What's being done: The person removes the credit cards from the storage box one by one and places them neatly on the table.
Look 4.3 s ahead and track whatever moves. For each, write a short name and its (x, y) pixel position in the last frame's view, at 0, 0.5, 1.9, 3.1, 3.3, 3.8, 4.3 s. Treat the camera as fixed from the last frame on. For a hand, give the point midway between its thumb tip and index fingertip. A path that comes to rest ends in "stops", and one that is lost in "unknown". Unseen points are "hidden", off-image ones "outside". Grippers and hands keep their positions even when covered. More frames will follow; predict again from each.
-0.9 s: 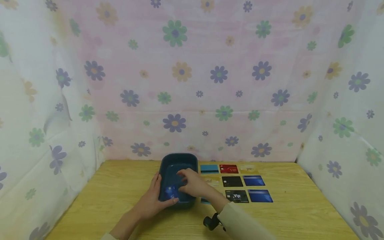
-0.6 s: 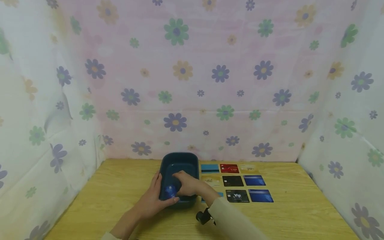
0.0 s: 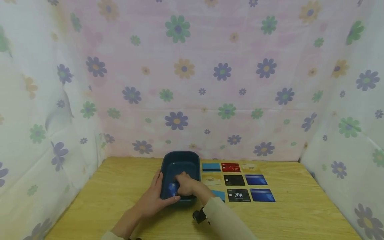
blue VIP credit card: (173, 191) (172, 189) (173, 178) (202, 176) (208, 175) (216, 184) (217, 202)
right hand: (171, 188) (170, 185) (171, 169) (200, 169) (204, 174) (212, 181) (212, 199)

